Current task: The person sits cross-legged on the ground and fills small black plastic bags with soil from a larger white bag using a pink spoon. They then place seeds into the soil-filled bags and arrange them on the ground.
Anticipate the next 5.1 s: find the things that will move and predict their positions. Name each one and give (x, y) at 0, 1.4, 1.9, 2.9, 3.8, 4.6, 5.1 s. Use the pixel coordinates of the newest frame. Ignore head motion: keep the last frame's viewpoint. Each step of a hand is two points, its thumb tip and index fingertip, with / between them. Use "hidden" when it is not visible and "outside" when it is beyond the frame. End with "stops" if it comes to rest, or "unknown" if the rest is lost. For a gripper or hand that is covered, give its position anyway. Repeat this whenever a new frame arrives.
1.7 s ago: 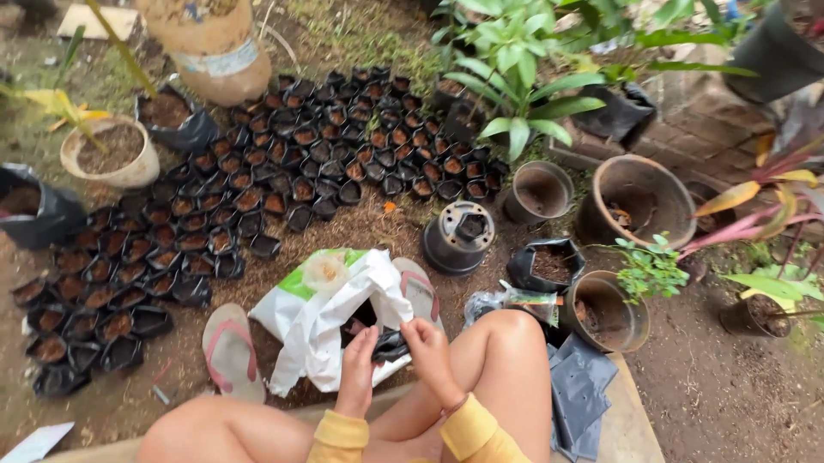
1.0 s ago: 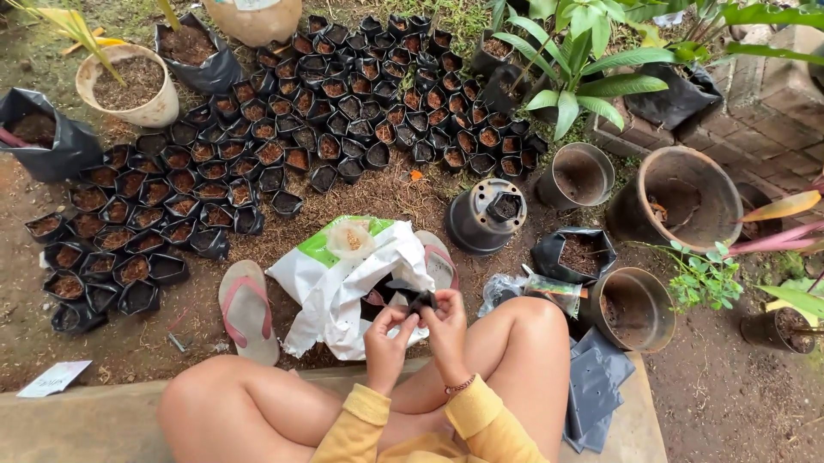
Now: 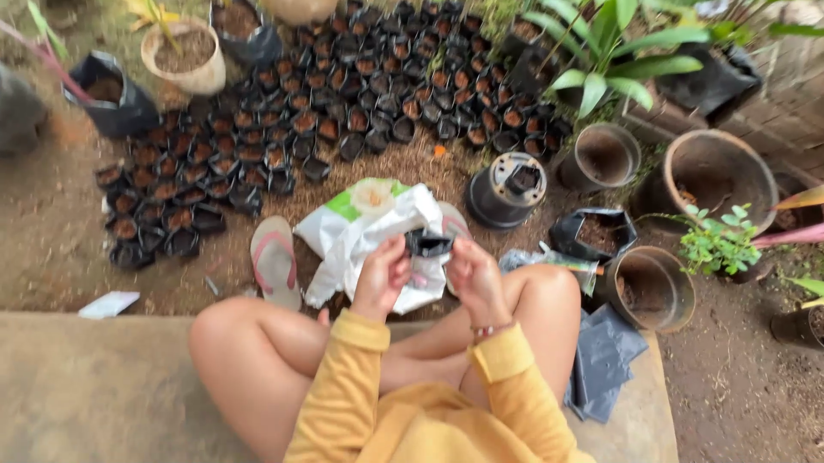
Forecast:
small black plastic seedling bag: (427, 244) (427, 235) (422, 241) (424, 243) (415, 258) stops
left hand: (401, 237)/(403, 241) (421, 239)/(418, 231) (402, 240)/(402, 233) (408, 236)/(408, 238) (389, 257)/(394, 258) (403, 252)/(399, 257) (395, 267)/(393, 259)
right hand: (460, 239)/(462, 251) (432, 230)/(428, 223) (441, 240)/(441, 235) (434, 232)/(434, 232) (445, 262)/(438, 264) (429, 259)/(430, 262) (421, 277)/(427, 259)

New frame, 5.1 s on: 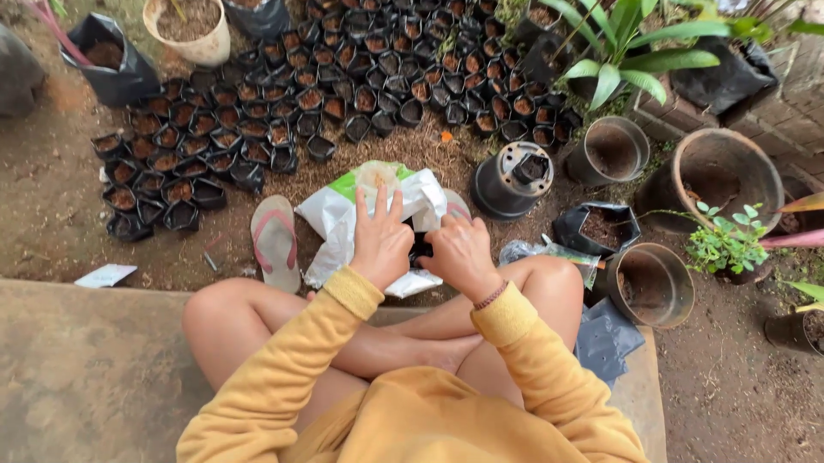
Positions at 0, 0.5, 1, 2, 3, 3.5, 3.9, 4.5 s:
small black plastic seedling bag: (420, 247) (407, 258) (392, 234) (351, 217) (353, 216) (363, 221) (388, 236) (388, 234)
pink plastic spoon: (418, 263) (418, 263) (418, 263) (404, 251) (414, 263) (440, 247) (426, 231) (394, 228)
left hand: (398, 248)/(396, 240) (414, 299)/(407, 212) (412, 254)/(394, 213) (380, 232)/(350, 202) (385, 226)/(342, 206) (394, 234)/(355, 212) (411, 248)/(375, 221) (418, 252)/(389, 223)
right hand: (423, 261)/(430, 242) (431, 248)/(418, 249) (430, 232)/(422, 220) (409, 262)/(417, 265) (422, 265)/(417, 268) (466, 253)/(461, 258) (455, 237)/(449, 237) (429, 249)/(420, 239)

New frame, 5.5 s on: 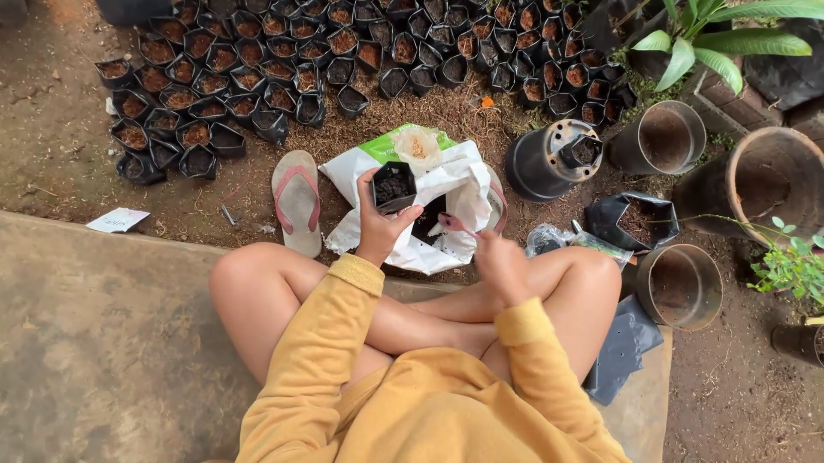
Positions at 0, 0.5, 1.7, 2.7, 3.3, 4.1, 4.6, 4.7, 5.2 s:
small black plastic seedling bag: (393, 188) (386, 186) (413, 200) (411, 202) (412, 202) (377, 181) (375, 189) (375, 191) (372, 185)
pink plastic spoon: (460, 228) (432, 246) (439, 200) (445, 210) (448, 207) (443, 220) (434, 236) stops
left hand: (426, 205)/(385, 171) (413, 196)/(383, 176) (432, 217)/(407, 183) (434, 216)/(407, 179) (432, 217)/(412, 181) (405, 188)/(376, 173) (406, 191)/(367, 169) stops
right hand: (479, 241)/(479, 243) (440, 254)/(441, 254) (472, 235)/(462, 217) (474, 231)/(465, 226) (485, 229)/(473, 221) (463, 233)/(463, 234) (451, 242)/(455, 247) (456, 235)/(455, 241) (454, 240)/(450, 245)

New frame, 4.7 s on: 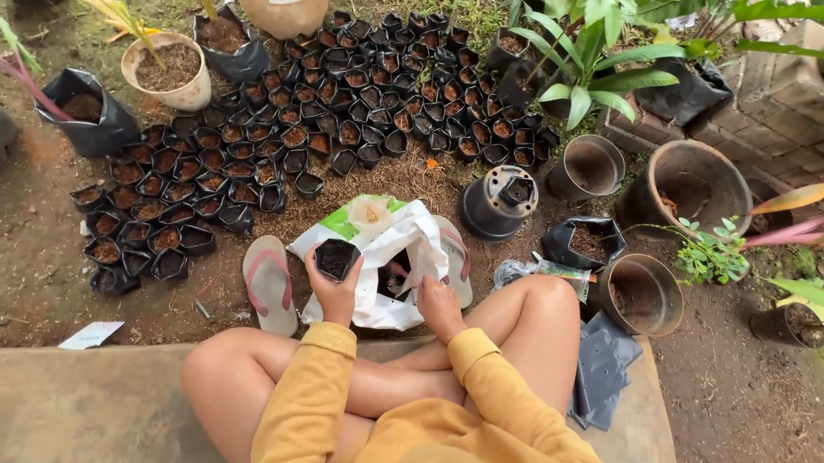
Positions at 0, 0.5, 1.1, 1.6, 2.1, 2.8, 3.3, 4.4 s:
small black plastic seedling bag: (336, 260) (333, 255) (357, 258) (364, 263) (358, 258) stops
pink plastic spoon: (406, 287) (402, 287) (438, 255) (387, 271) (433, 275) (407, 298) stops
left hand: (363, 255)/(325, 242) (363, 258)/(324, 243) (381, 263)/(348, 239) (385, 270)/(355, 243) (381, 263)/(349, 243) stops
right hand: (424, 286)/(425, 291) (425, 291)/(422, 297) (476, 280)/(472, 278) (424, 292)/(421, 289) (476, 277)/(467, 281) (421, 323)/(431, 320) stops

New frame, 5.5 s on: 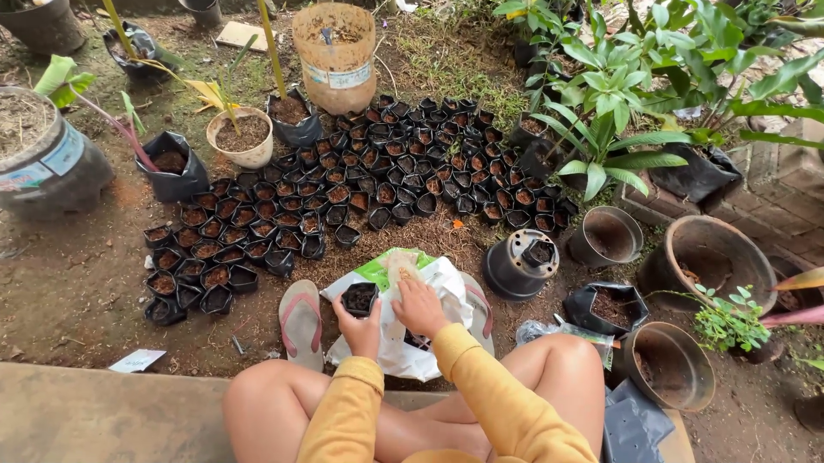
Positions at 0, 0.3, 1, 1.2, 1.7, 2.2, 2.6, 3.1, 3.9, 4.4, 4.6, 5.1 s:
small black plastic seedling bag: (359, 300) (360, 299) (364, 300) (364, 302) (363, 303) (363, 302) (365, 300) (368, 299) (380, 303) (385, 303) (390, 304) (391, 307)
clear plastic seed cup: (400, 264) (400, 264) (398, 272) (397, 275) (402, 287) (401, 286) (402, 283) (405, 284) (400, 284) (394, 286) stops
left hand: (380, 296)/(346, 290) (382, 298)/(348, 290) (386, 300)/(353, 290) (386, 302)/(353, 291) (387, 303)/(354, 291) (386, 303)/(353, 291) (388, 300)/(355, 288) (391, 301)/(358, 288) (405, 305)/(372, 289) (409, 306)/(378, 289) (412, 308)/(382, 289) (412, 314)/(384, 293)
right hand: (392, 300)/(399, 282) (385, 309)/(398, 296) (383, 311)/(401, 292) (384, 314)/(404, 292) (385, 317)/(411, 300) (386, 322)/(411, 306) (391, 318)/(412, 312) (394, 316)/(408, 308) (388, 321)/(398, 318) (394, 320)/(401, 322) (387, 326)/(401, 320) (388, 328)/(400, 320)

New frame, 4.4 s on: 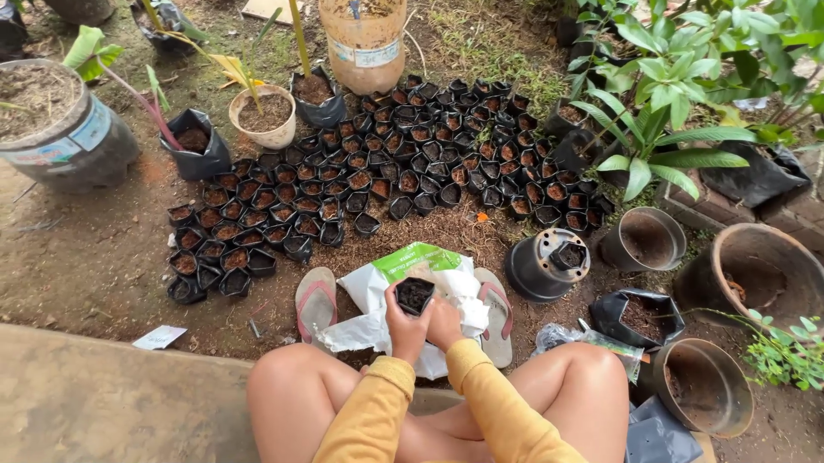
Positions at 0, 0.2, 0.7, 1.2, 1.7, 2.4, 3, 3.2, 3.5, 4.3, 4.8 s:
right hand: (420, 312)/(427, 314) (413, 316)/(427, 311) (413, 318)/(426, 311) (418, 320)/(429, 314) (418, 319)/(428, 314) (438, 301)/(437, 300) (458, 295)/(454, 289) (459, 294)/(454, 289) (443, 303)/(435, 294) (431, 299)/(420, 291) (424, 297)/(418, 293)

